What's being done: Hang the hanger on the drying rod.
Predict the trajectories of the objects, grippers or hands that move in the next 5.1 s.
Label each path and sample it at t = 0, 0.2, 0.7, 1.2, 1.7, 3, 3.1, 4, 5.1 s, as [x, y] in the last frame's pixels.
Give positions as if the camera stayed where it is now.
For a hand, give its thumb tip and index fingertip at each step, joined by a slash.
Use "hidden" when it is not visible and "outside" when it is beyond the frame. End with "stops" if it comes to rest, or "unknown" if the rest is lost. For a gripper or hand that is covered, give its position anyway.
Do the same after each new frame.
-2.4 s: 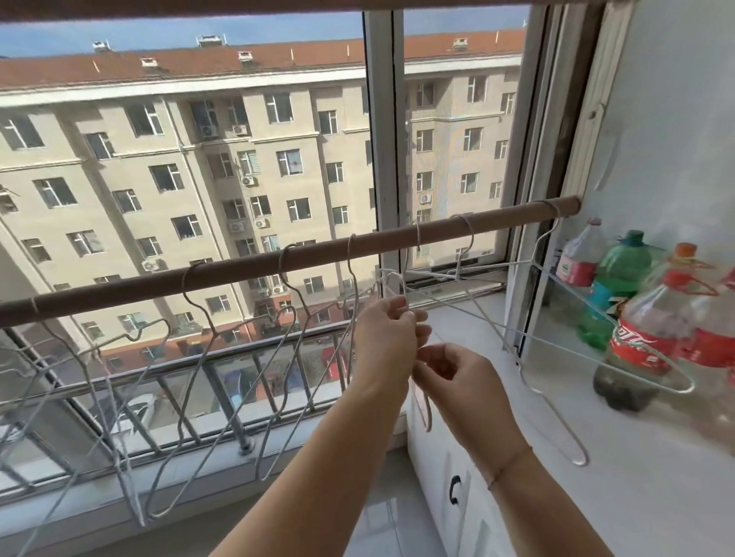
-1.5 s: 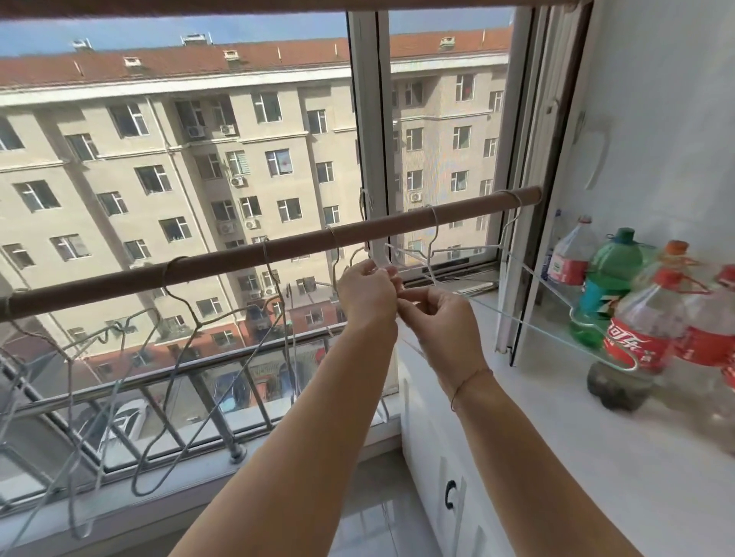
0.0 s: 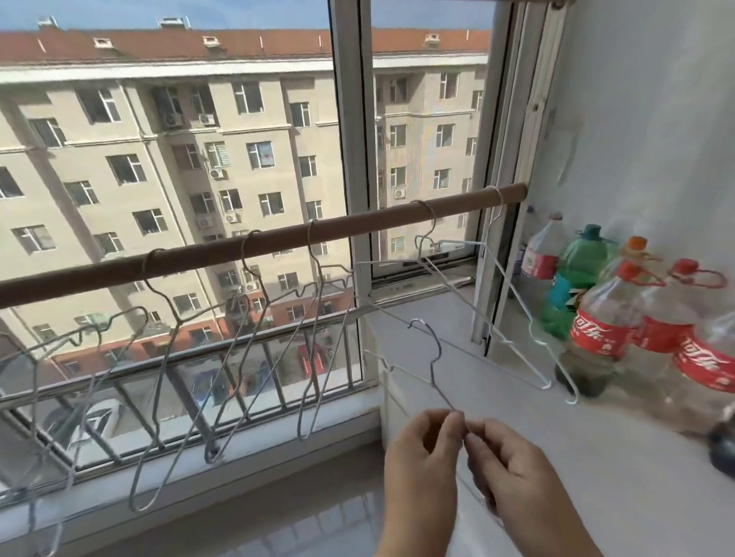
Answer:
pinkish wire hanger: [436, 413] [433, 357] [389, 302] [387, 324] [380, 321] [386, 343] [384, 342] [419, 316] [419, 316]
white wire hanger: [465, 310] [465, 310] [465, 310] [465, 310] [465, 310] [463, 327] [462, 326] [470, 309] [470, 309]
white wire hanger: [324, 339] [324, 339] [324, 339] [324, 339] [324, 339] [324, 339] [324, 339] [332, 352] [342, 336]
white wire hanger: [253, 350] [253, 350] [253, 350] [253, 350] [253, 350] [253, 350] [253, 350] [253, 350] [201, 369]
white wire hanger: [184, 373] [184, 373] [184, 373] [184, 373] [184, 373] [184, 373] [184, 373] [184, 373] [129, 395]
left hand: [457, 417]/[468, 423] [449, 361]/[460, 362] [398, 290]/[407, 288] [383, 299]/[389, 296] [372, 311]/[363, 302] [393, 297]/[405, 302] [389, 293]/[402, 298] [257, 352]/[246, 322] [145, 385]/[153, 394]
right hand: [458, 436]/[440, 437] [449, 375]/[429, 372] [399, 296]/[378, 296] [388, 309]/[366, 304] [449, 319]/[444, 293] [459, 292]/[461, 309] [457, 290]/[459, 307] [322, 317]/[332, 297] [227, 376]/[237, 351]

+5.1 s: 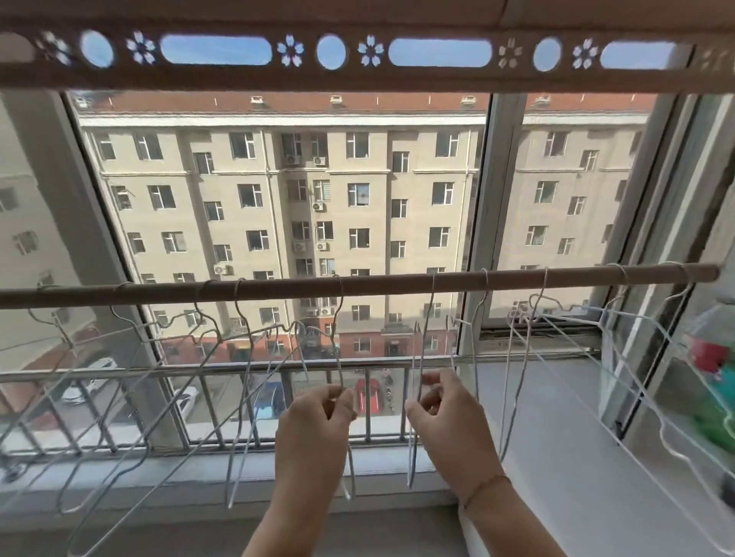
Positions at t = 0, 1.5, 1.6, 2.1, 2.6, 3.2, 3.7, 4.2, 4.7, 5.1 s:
white wire hanger: [423, 385] [168, 389] [168, 389] [168, 389] [168, 389] [168, 389] [168, 389] hidden hidden hidden
white wire hanger: [339, 390] [291, 414] [297, 412] [309, 404] [309, 413] [344, 407] [350, 397] [368, 400] stops
pale blue wire hanger: [247, 390] [242, 433] [246, 432] [228, 421] [241, 425] [256, 424] [253, 429] [239, 408] stops
white wire hanger: [195, 396] [195, 396] [195, 396] [195, 396] [195, 396] [195, 396] [195, 396] [122, 408] outside outside
white wire hanger: hidden [11, 408] [11, 408] [11, 408] [11, 408] [11, 408] [11, 408] [11, 408] outside [15, 402]
left hand: [352, 385]/[359, 395] [217, 385]/[223, 395] [219, 385]/[224, 392] [196, 376]/[198, 380] [213, 372]/[217, 374] [223, 374]/[228, 377] [212, 378]/[218, 382] [42, 393]/[52, 376] outside outside
right hand: [409, 395]/[417, 374] [241, 371]/[232, 386] [252, 368]/[235, 381] [269, 359]/[250, 371] [257, 358]/[234, 371] [295, 357]/[277, 369] [297, 360]/[282, 380] [125, 363]/[152, 334] outside outside

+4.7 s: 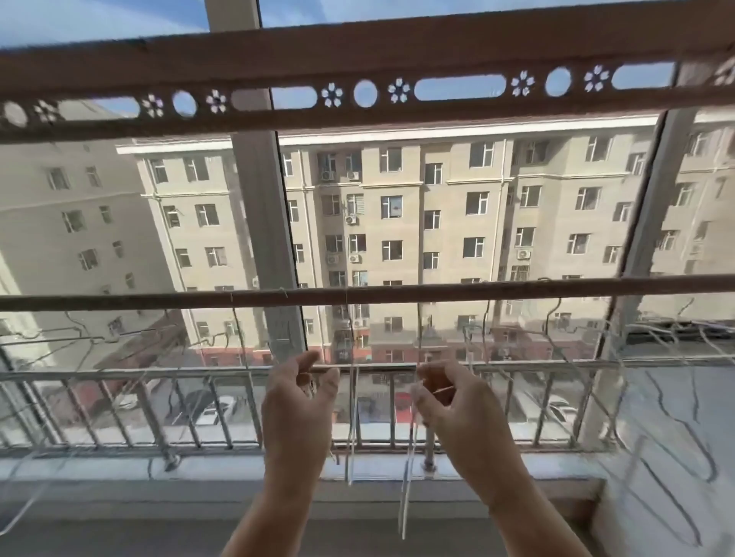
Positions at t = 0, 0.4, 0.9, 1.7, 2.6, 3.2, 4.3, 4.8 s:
white wire hanger: [413, 419] [406, 387] [406, 387] [406, 387] hidden hidden hidden hidden
white wire hanger: [350, 390] [350, 390] [371, 394] [345, 388] [313, 385] [313, 385] hidden hidden
white wire hanger: [304, 385] [325, 383] [322, 384] [297, 391] [261, 382] [261, 382] hidden hidden
white wire hanger: hidden [268, 391] [268, 391] [268, 391] [268, 391] [257, 393] [83, 406] [83, 406]
white wire hanger: hidden [160, 386] [160, 386] [160, 386] [57, 385] [118, 407] [152, 416] [152, 416]
white wire hanger: hidden [49, 409] [49, 409] [49, 409] [49, 409] [49, 409] [49, 409] outside
left hand: [334, 368]/[318, 348] [335, 382]/[306, 365] [329, 390]/[317, 362] [294, 395]/[280, 361] [76, 390]/[49, 365] [103, 388]/[108, 355] outside outside
right hand: [410, 380]/[413, 371] [347, 394]/[367, 378] [367, 404]/[367, 384] [327, 382]/[341, 377] [152, 391]/[172, 371] [166, 397]/[176, 386] outside outside

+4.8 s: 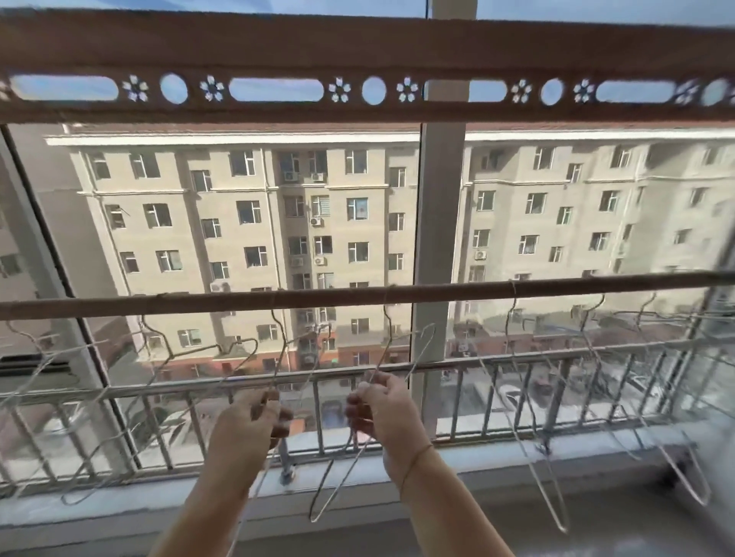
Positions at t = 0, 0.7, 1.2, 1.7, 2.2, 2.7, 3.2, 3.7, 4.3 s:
white wire hanger: [367, 408] [437, 418] [421, 385] [421, 385] [421, 385] [421, 385] hidden hidden hidden
white wire hanger: [270, 413] [334, 407] [310, 412] [310, 412] [310, 412] [310, 412] [310, 412] hidden hidden
white wire hanger: [161, 396] [161, 396] [161, 396] [168, 393] [182, 397] [250, 396] [231, 393] hidden hidden
white wire hanger: hidden [10, 419] [10, 419] outside [15, 439] [118, 420] [92, 421] stops
left hand: [274, 400]/[284, 397] [335, 388]/[352, 387] [245, 400]/[254, 396] outside [30, 400]/[49, 380] [113, 393]/[134, 374] [59, 400]/[70, 378] outside outside
right hand: [359, 387]/[358, 379] [426, 373]/[411, 362] [366, 350]/[383, 316] [141, 408]/[164, 379] [126, 393]/[129, 384] [228, 372]/[204, 370] [207, 369]/[231, 356] outside outside

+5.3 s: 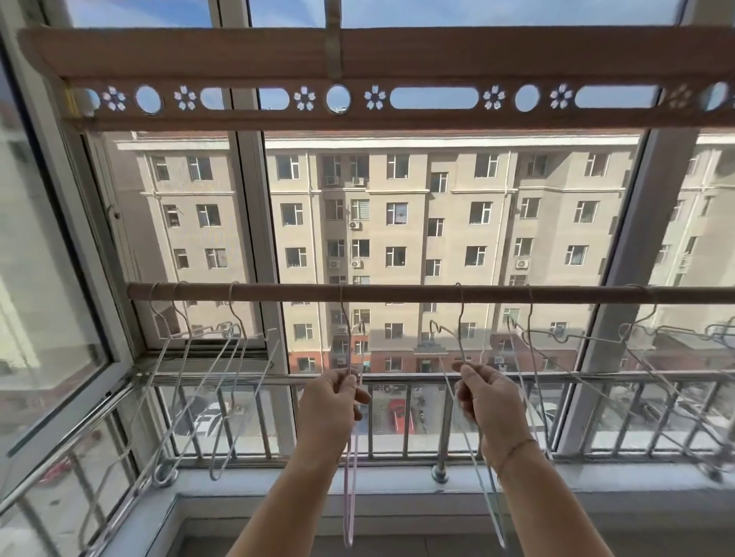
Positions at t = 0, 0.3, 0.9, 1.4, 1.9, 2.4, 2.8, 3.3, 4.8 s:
pale blue wire hanger: [471, 413] [444, 410] [444, 410] [444, 410] [444, 410] [444, 410] [444, 410] [444, 410] [544, 387]
pale pink wire hanger: [350, 419] [319, 398] [319, 398] [319, 398] [319, 398] [319, 398] [319, 398] [352, 377] [457, 400]
white wire hanger: [235, 385] [235, 385] [191, 401] [265, 388] [305, 382] [297, 385] [281, 395] [294, 405] [294, 405]
white wire hanger: [189, 385] [189, 385] [189, 385] [189, 385] [226, 367] [245, 384] [227, 402] [224, 382] [291, 382]
left hand: [349, 374]/[359, 372] [317, 369]/[313, 361] [115, 364]/[109, 358] [190, 358]/[179, 333] [233, 342]/[209, 323] [228, 316]/[234, 320] [213, 333]/[217, 330] [273, 296]/[266, 272] [319, 352]/[303, 344]
right hand: [463, 369]/[449, 366] [455, 360]/[479, 337] [184, 362]/[224, 343] [259, 355]/[266, 338] [302, 352]/[307, 336] [288, 350]/[293, 338] [276, 350]/[286, 334] [329, 296]/[338, 306] [488, 314]/[493, 317]

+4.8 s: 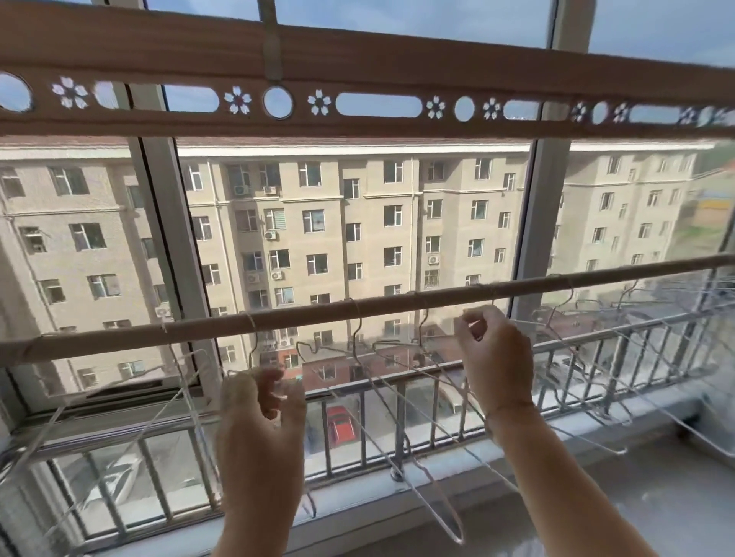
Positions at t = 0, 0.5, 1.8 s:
pale blue wire hanger: [517, 373] [535, 397] [506, 366]
pale pink wire hanger: [442, 402] [437, 424] [477, 393]
white wire hanger: [379, 425] [400, 447] [397, 393]
left hand: [301, 382]/[284, 376] [397, 384]/[369, 376] [441, 362]/[425, 344]
right hand: [458, 314]/[462, 315] [423, 374]/[429, 393] [491, 339]/[493, 354]

